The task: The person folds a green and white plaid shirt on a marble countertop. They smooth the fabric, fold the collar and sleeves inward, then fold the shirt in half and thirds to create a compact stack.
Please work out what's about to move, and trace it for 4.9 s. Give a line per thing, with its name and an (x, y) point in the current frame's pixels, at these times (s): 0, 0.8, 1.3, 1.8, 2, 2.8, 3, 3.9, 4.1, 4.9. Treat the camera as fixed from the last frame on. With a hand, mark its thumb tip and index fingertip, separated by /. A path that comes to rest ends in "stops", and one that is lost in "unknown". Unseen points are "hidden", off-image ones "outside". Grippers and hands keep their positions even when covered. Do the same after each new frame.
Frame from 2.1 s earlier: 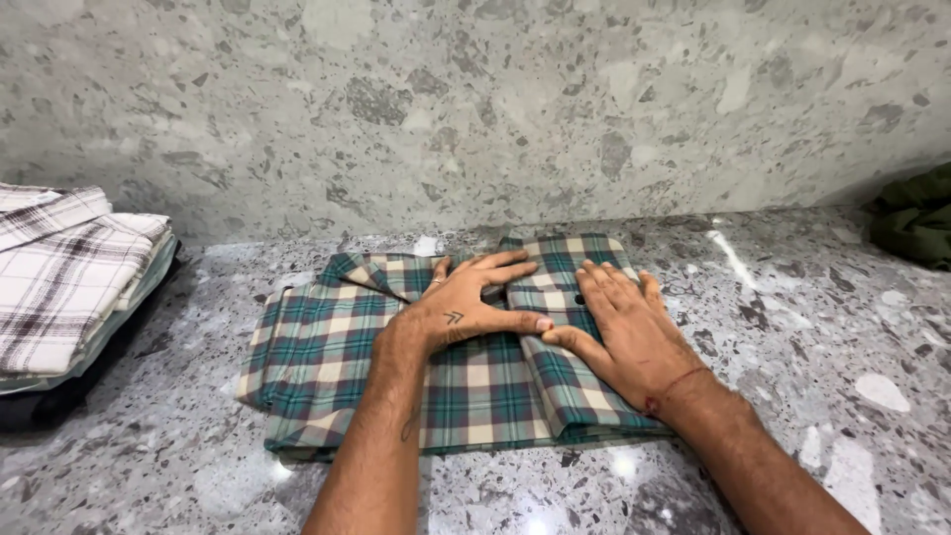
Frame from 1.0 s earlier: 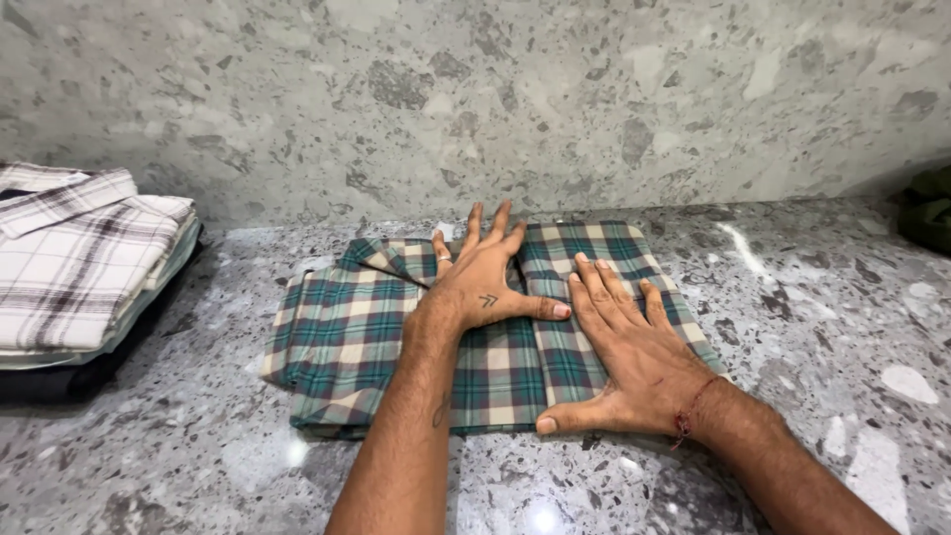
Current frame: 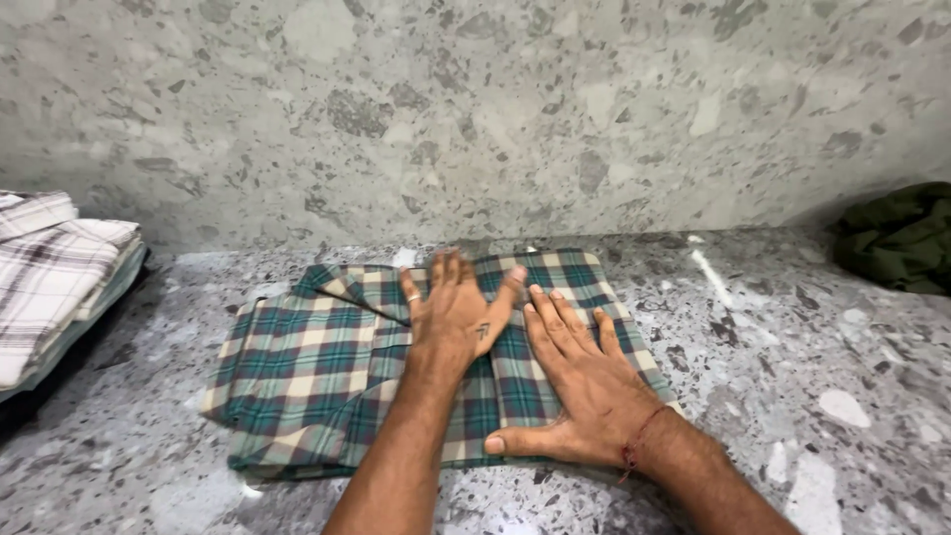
left hand: (518, 280)/(465, 258) (505, 446)/(496, 290) (503, 444)/(492, 289) (504, 448)/(491, 293) (502, 451)/(491, 293) (483, 345)/(461, 295) (516, 312)/(494, 278) (499, 458)/(489, 283) (491, 475)/(488, 295) (467, 349)/(443, 271)
right hand: (499, 444)/(538, 311) (514, 426)/(533, 306) (543, 321)/(589, 284) (545, 285)/(582, 264) (570, 272)/(581, 276) (618, 332)/(642, 336) (615, 331)/(638, 341) (618, 330)/(642, 335) (619, 330)/(644, 336) (618, 321)/(628, 331)

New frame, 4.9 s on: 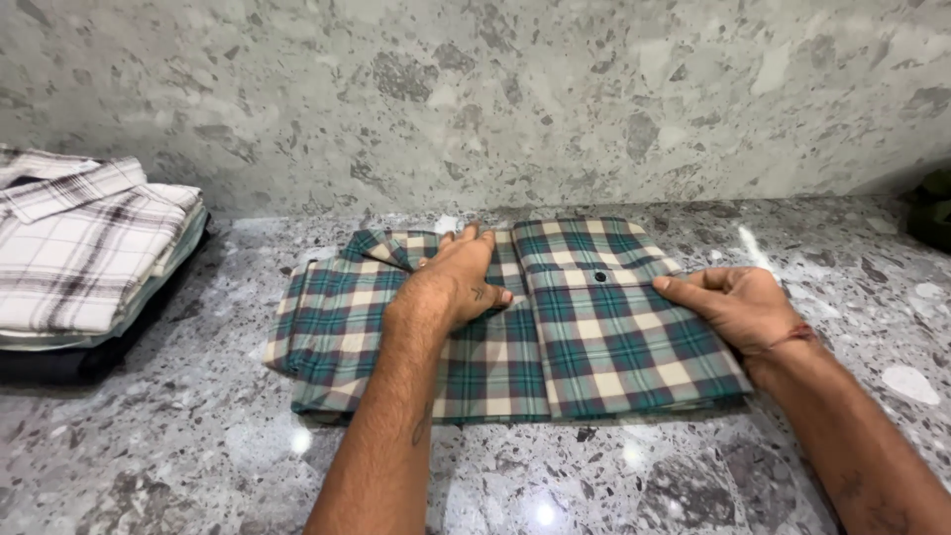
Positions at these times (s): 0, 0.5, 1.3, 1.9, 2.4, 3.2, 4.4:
green and white plaid shirt: (499, 324) (597, 308) (517, 298) (509, 299) (498, 297) (500, 306) (498, 306)
left hand: (509, 309)/(486, 233) (484, 244)/(483, 220) (446, 229)/(477, 255) (451, 240)/(459, 254) (454, 247)/(417, 220) (504, 250)/(455, 218) (502, 244)/(440, 219)
right hand: (663, 287)/(672, 298) (739, 232)/(751, 240) (472, 235)/(484, 227) (510, 235)/(522, 216) (486, 275)/(517, 228) (512, 287)/(516, 241) (525, 269)/(527, 221)

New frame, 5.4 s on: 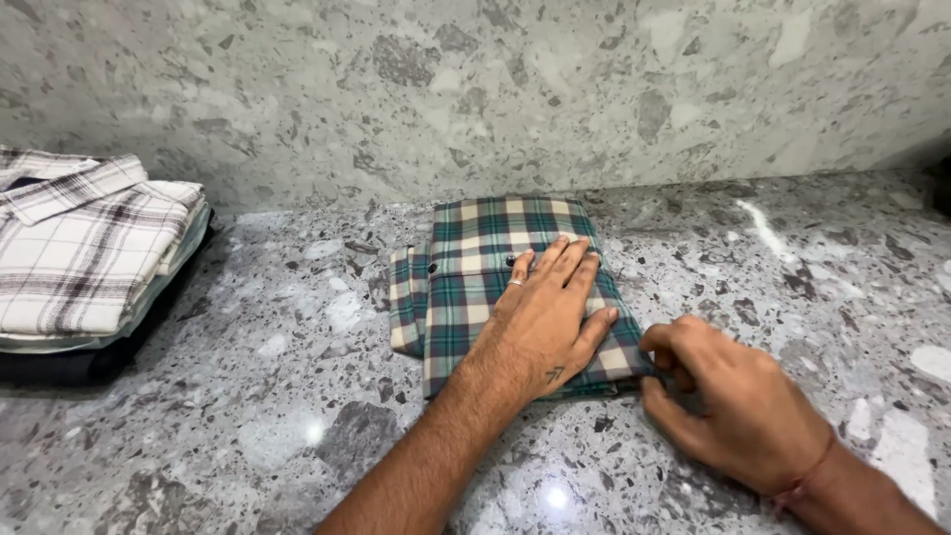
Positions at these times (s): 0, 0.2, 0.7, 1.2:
left hand: (611, 311)/(586, 255) (608, 311)/(585, 253) (615, 304)/(568, 236) (601, 323)/(558, 224)
right hand: (641, 392)/(649, 351) (634, 385)/(646, 354) (669, 408)/(649, 386) (612, 327)/(606, 274)

